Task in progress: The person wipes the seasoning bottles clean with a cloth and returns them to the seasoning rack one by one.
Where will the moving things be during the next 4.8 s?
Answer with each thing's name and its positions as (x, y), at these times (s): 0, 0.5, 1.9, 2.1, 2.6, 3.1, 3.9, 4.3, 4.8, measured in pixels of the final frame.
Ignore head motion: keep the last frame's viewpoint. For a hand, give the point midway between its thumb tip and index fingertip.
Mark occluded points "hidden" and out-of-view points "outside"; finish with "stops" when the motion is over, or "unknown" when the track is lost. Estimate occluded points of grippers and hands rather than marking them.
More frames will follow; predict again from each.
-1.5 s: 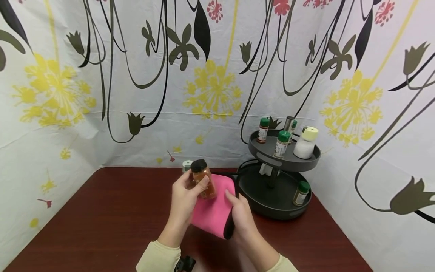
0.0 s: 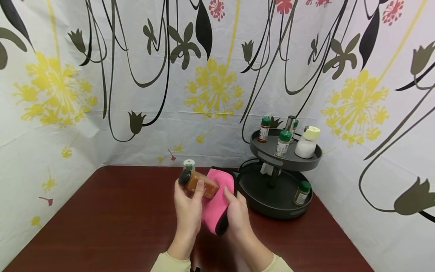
black-capped bottle of orange spice: (199, 184) (204, 185) (201, 180) (206, 182) (204, 179) (205, 178) (205, 175) (203, 176) (199, 173)
pink cloth with black trim: (219, 199) (222, 197) (224, 201) (226, 193) (221, 207) (220, 205) (222, 203) (226, 195) (218, 205)
left hand: (199, 176) (205, 177) (203, 173) (206, 173) (205, 172) (207, 171) (207, 167) (205, 168) (201, 166)
right hand: (226, 182) (230, 180) (234, 180) (233, 178) (230, 186) (228, 183) (229, 181) (235, 178) (226, 183)

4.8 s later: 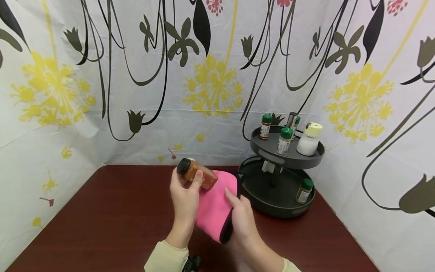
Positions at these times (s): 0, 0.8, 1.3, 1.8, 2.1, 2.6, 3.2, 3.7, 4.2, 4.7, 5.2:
black-capped bottle of orange spice: (198, 173) (200, 173) (196, 174) (192, 175) (196, 176) (191, 176) (196, 176) (197, 179) (194, 182) stops
pink cloth with black trim: (217, 205) (217, 204) (222, 189) (217, 206) (221, 188) (216, 202) (215, 203) (220, 193) (220, 195) (220, 199) (214, 212)
left hand: (200, 165) (201, 164) (198, 166) (194, 166) (197, 168) (193, 167) (197, 167) (199, 170) (195, 175) stops
right hand: (225, 183) (225, 181) (230, 172) (226, 182) (227, 172) (225, 179) (222, 183) (227, 176) (227, 179) (230, 182) (222, 193)

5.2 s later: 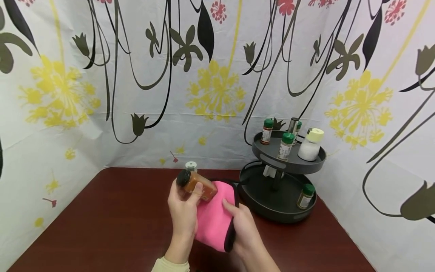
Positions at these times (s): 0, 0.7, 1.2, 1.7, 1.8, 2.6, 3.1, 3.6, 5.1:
black-capped bottle of orange spice: (197, 184) (202, 182) (204, 182) (198, 181) (200, 182) (192, 180) (199, 181) (190, 179) (254, 162)
pink cloth with black trim: (216, 215) (222, 209) (223, 197) (221, 197) (221, 196) (215, 205) (222, 194) (213, 208) (260, 237)
left hand: (199, 178) (202, 175) (205, 174) (199, 173) (200, 174) (194, 173) (199, 173) (192, 172) (258, 164)
right hand: (224, 196) (231, 189) (229, 183) (229, 184) (228, 184) (222, 189) (229, 181) (223, 190) (274, 228)

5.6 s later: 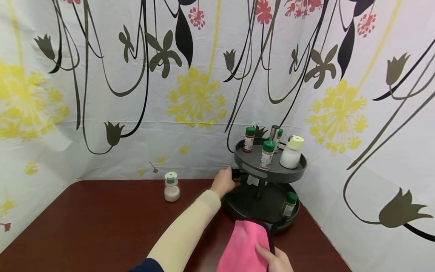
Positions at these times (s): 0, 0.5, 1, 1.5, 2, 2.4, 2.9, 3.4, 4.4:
pink cloth with black trim: (245, 249) (235, 240) (230, 234) (226, 231) (221, 222) (218, 215) (207, 206) (192, 195) (187, 202)
white shaker with pale green lid: (171, 187) (171, 187) (171, 187) (171, 187) (167, 189) (151, 193) (166, 207) (156, 207) (141, 201)
left hand: (238, 174) (232, 166) (189, 166) (177, 177) (180, 181) (187, 181) (196, 210) (195, 214) (186, 212)
right hand: (258, 246) (246, 225) (242, 215) (238, 214) (234, 207) (232, 200) (209, 201) (196, 197) (190, 206)

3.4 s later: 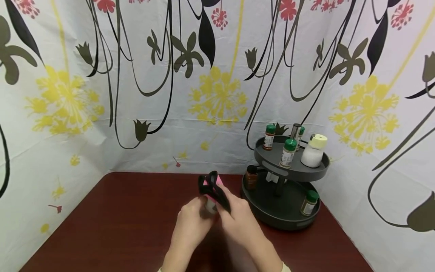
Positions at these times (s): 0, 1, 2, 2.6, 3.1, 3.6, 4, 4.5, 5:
pink cloth with black trim: (215, 190) (210, 197) stops
white shaker with pale green lid: (210, 206) (200, 206) (201, 211) (199, 210) (203, 208) (203, 211) (204, 212) (208, 216) (209, 214)
right hand: (219, 193) (214, 201) (215, 200) (215, 201) (217, 197) (214, 199) (216, 201) stops

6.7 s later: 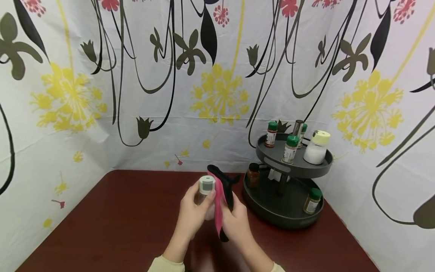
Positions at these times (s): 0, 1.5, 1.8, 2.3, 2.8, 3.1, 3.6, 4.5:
white shaker with pale green lid: (207, 196) (206, 199) (205, 196) (206, 197) (204, 188) stops
left hand: (213, 184) (212, 188) (210, 185) (212, 186) (210, 176) stops

